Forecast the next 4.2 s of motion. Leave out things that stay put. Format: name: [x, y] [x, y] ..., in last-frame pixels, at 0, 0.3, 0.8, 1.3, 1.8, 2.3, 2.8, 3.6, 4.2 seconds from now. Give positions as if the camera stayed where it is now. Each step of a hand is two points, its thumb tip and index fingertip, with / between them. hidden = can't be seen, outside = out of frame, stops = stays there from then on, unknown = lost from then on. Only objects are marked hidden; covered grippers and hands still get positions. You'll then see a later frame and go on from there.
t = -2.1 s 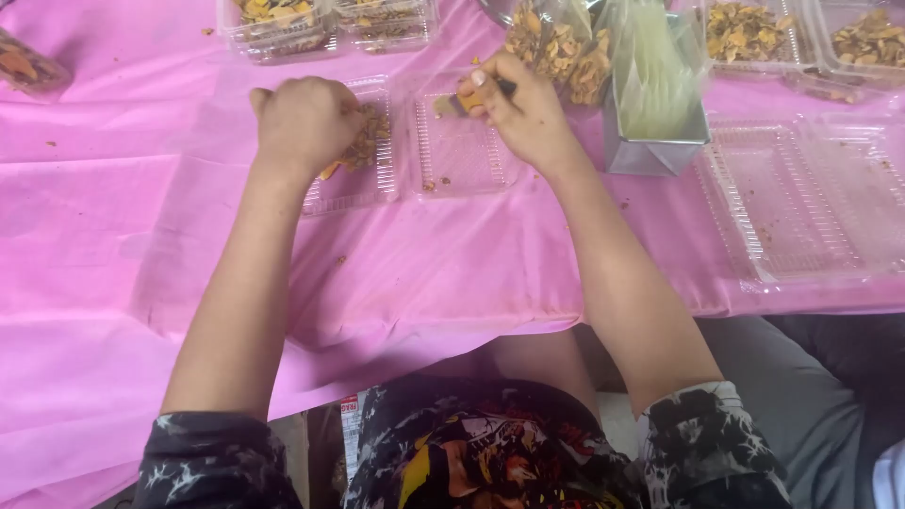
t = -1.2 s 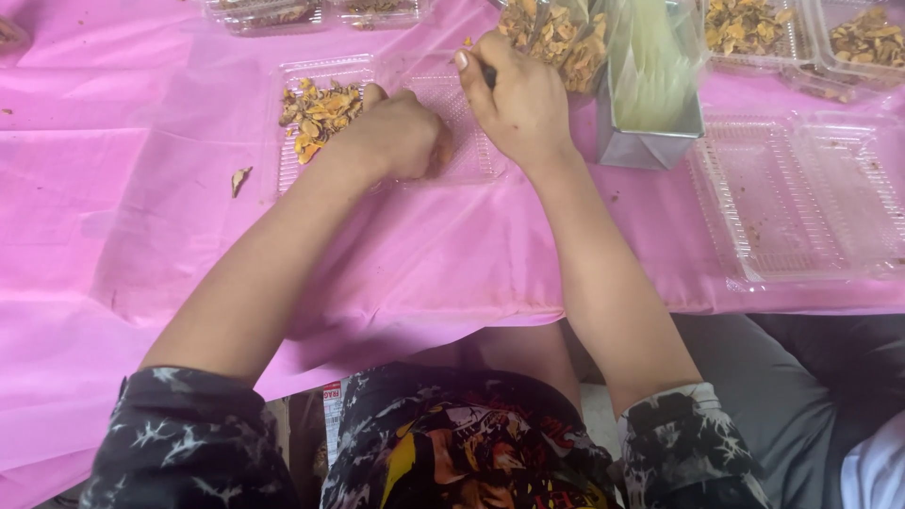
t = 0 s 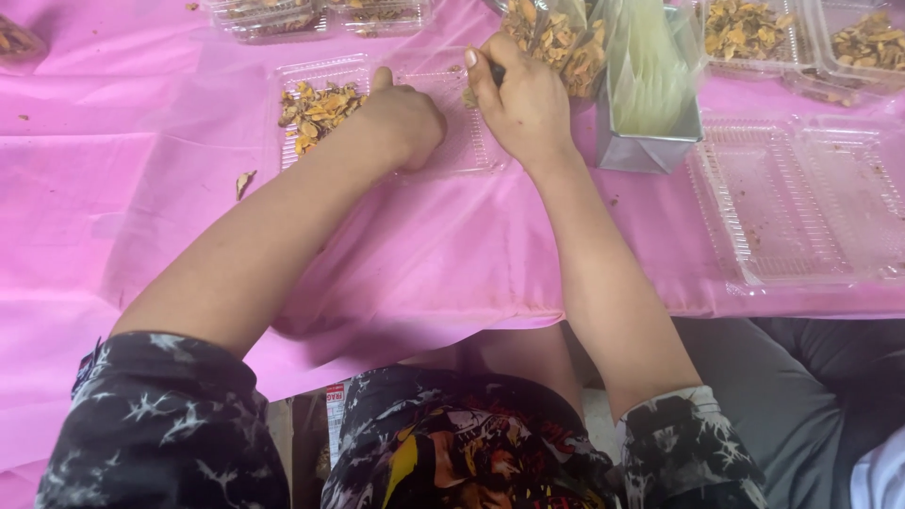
yellow-handled paintbrush: [485, 85] [482, 83] [478, 86] [505, 39] [481, 83] [499, 61] [474, 88] [457, 82] [476, 122]
left hand: [405, 142]/[410, 153] [402, 163]/[396, 157] [400, 155]/[405, 160] [420, 65]/[409, 83] [412, 64]/[414, 73] [311, 102]/[335, 81] [426, 176]/[408, 155] [375, 65]/[371, 83] [368, 94]/[377, 88]
right hand: [473, 55]/[488, 77] [471, 56]/[486, 77] [469, 59]/[483, 78] [555, 12]/[532, 27] [507, 43]/[485, 65] [515, 30]/[510, 52] [467, 66]/[478, 83] [492, 39]/[477, 57] [460, 64]/[472, 100]

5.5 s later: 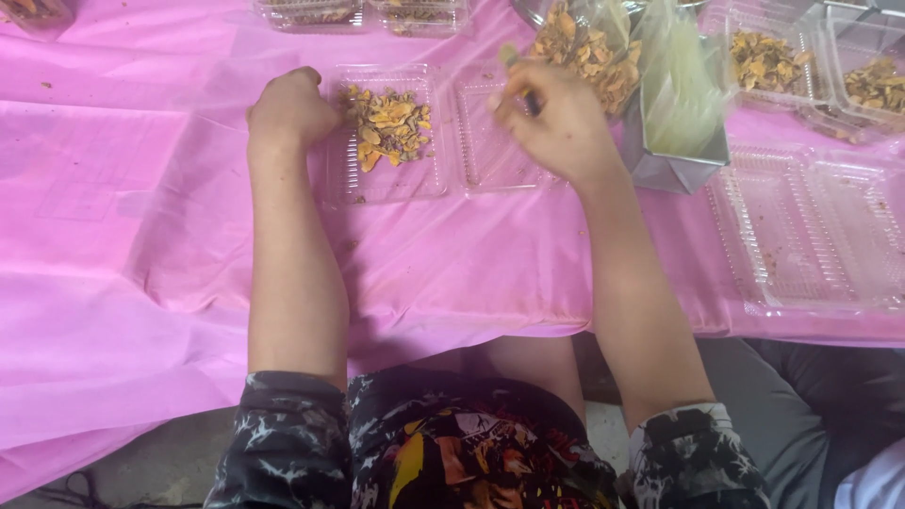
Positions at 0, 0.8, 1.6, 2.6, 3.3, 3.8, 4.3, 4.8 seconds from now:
yellow-handled paintbrush: [523, 85] [503, 174] [505, 157] stops
open clear plastic clamshell container: [447, 131] [476, 141] stops
small clear zip bag: hidden hidden hidden [714, 48] [517, 54] [478, 31] [489, 72] [454, 77]
left hand: [346, 102]/[319, 93] [529, 137]/[525, 142] [478, 121]/[478, 135] [475, 124]/[479, 133] [468, 42]/outside [414, 24]/[364, 10] [486, 86]/[491, 69] [477, 123]/[502, 65]
right hand: [498, 111]/[498, 107] [723, 68]/[730, 54] [715, 87]/[703, 90] [779, 57]/[778, 33] [578, 56]/[596, 37] [518, 73]/[510, 82] [479, 112]/[493, 118] [515, 103]/[523, 121]

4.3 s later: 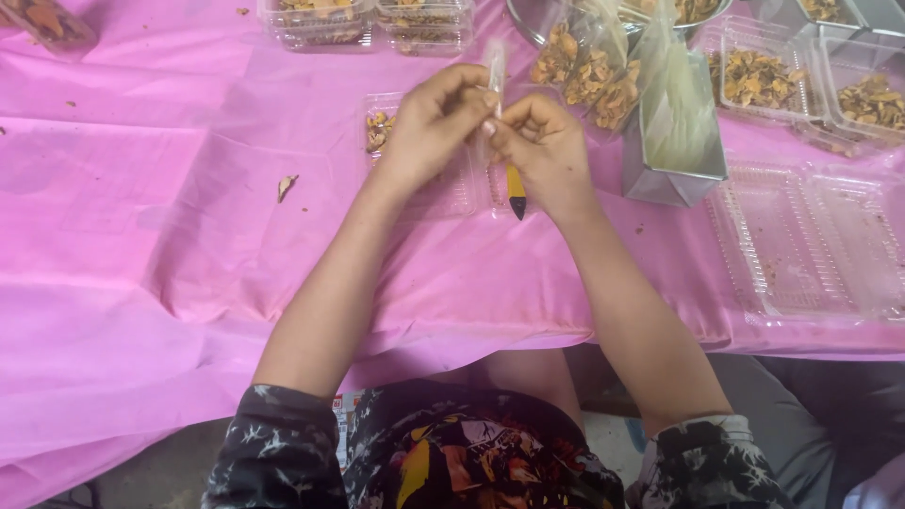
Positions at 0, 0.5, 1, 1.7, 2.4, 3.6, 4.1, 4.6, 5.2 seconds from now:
small clear zip bag: [493, 88] [459, 92] [463, 106] [502, 123] [495, 80] [403, 66] [354, 136] [392, 126] [335, 65]
bunch of dried orange-brown pieces: [380, 131] [380, 131] [380, 131] [380, 131] [380, 131] [380, 131] [397, 145] [419, 143] [396, 143]
left hand: [491, 101]/[495, 84] [481, 136]/[505, 81] [504, 146]/[537, 104] [519, 213]/[528, 74] [516, 107]/[480, 36] [448, 84]/outside [393, 178]/[369, 119] [430, 160]/[394, 77] [377, 69]/outside
right hand: [484, 126]/[497, 131] [517, 117]/[525, 134] [525, 107]/[542, 130] [523, 138]/[529, 103] [500, 112]/[522, 76] [421, 41]/[417, 59] [398, 169]/[396, 139] [433, 116]/[413, 103] [407, 177]/[388, 109]

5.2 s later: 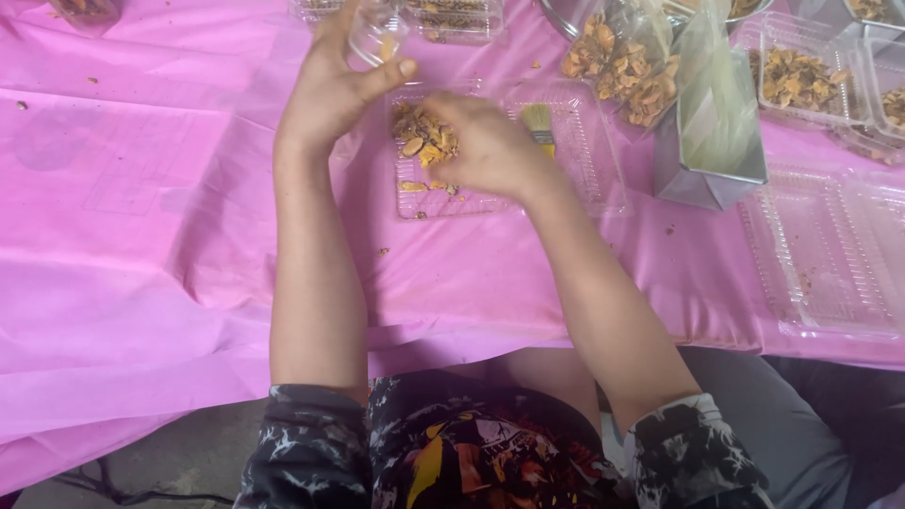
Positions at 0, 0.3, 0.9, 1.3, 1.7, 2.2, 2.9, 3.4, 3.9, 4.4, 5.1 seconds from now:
small clear zip bag: [371, 57] [375, 120] [428, 119] [428, 115] [359, 56] [423, 137] [437, 125] [447, 114] [438, 106] [364, 67] [425, 126]
bunch of dried orange-brown pieces: [426, 139] [420, 130] [450, 132] [452, 123] [423, 134] [455, 128] [462, 119] [465, 104] [455, 95] [359, 113] [430, 112]
left hand: [414, 62]/outside [407, 161]/[380, 116] [458, 156]/[432, 79] [472, 143]/[434, 48] [400, 45]/outside [447, 187]/[433, 103] [472, 154]/[449, 80] [491, 143]/[468, 60] [484, 117]/[471, 47] [403, 62]/[380, 1] [454, 170]/[433, 86]
right hand: [435, 174]/[419, 103] [416, 172]/[408, 158] [453, 110]/[437, 69] [478, 108]/[437, 61] [463, 188]/[424, 131] [463, 133]/[440, 115] [488, 120]/[459, 77] [488, 91]/[473, 68] [507, 83]/[480, 64] [419, 173]/[390, 108] [445, 122]/[436, 85]

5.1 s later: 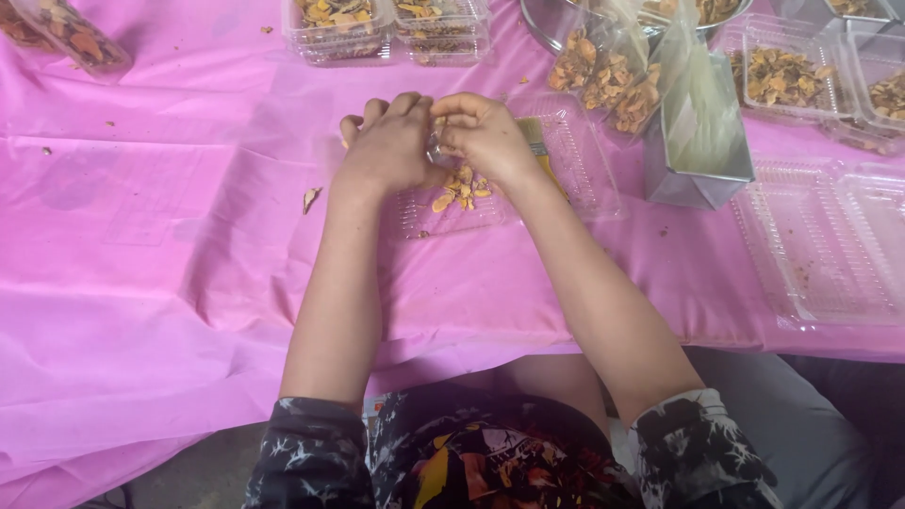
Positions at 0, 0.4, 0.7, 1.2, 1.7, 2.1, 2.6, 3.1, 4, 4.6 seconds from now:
small clear zip bag: [421, 144] [440, 138] [426, 125] [347, 103] [402, 156] [434, 149] [359, 130] [360, 144] [368, 137] [370, 150]
bunch of dried orange-brown pieces: [424, 131] [457, 129] [437, 113] [350, 108] [355, 117] [359, 123] [363, 130] [361, 140] [371, 138] [374, 145]
left hand: [452, 184]/[427, 105] [476, 176]/[459, 94] [460, 147]/[433, 57] [324, 52]/[341, 12] [428, 192]/[410, 149] [460, 182]/[440, 89] [382, 52]/[356, 21] [339, 51]/[374, 75] [347, 47]/[383, 65] [369, 56]/[397, 72]
right hand: [440, 139]/[430, 104] [479, 127]/[451, 105] [476, 91]/[452, 61] [432, 221]/[415, 143] [453, 156]/[434, 153] [454, 126]/[441, 93] [443, 123]/[432, 100] [405, 150]/[409, 154] [461, 169]/[453, 183] [488, 197]/[458, 189]

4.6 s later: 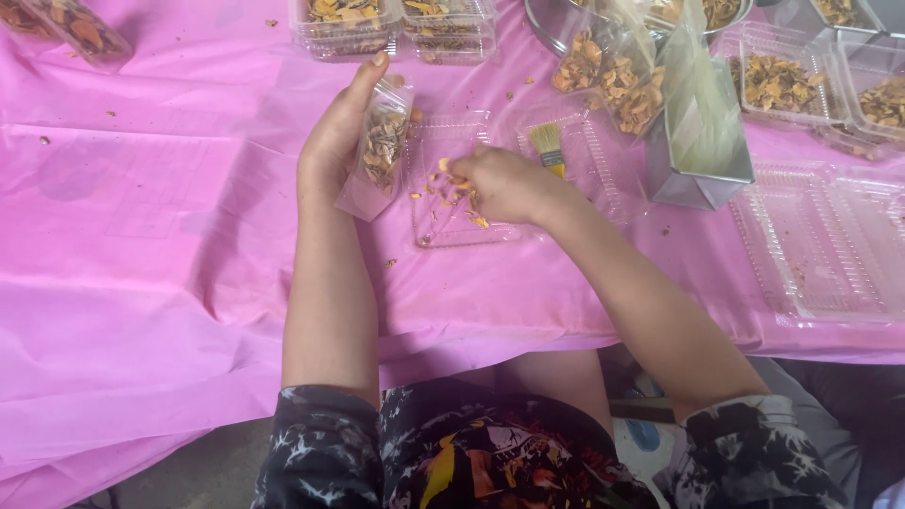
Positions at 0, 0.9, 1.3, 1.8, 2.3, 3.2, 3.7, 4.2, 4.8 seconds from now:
small clear zip bag: [378, 146] [375, 144] [375, 148] [374, 145] [371, 146] [373, 145] [375, 144] [373, 146] [354, 122]
left hand: [382, 51]/[405, 68] [376, 48]/[396, 60] [379, 50]/[403, 68] [379, 50]/[400, 81] [372, 49]/[391, 71] [379, 49]/[405, 86] [381, 50]/[407, 93] [382, 52]/[403, 90] [419, 106]/outside
right hand: [492, 195]/[462, 186] [462, 180]/[443, 176] [425, 192]/[428, 201] [423, 193]/[411, 204] [415, 241]/[412, 238] [464, 168]/[454, 158] [435, 211]/[417, 193] [485, 222]/[425, 201] [467, 193]/[440, 185]

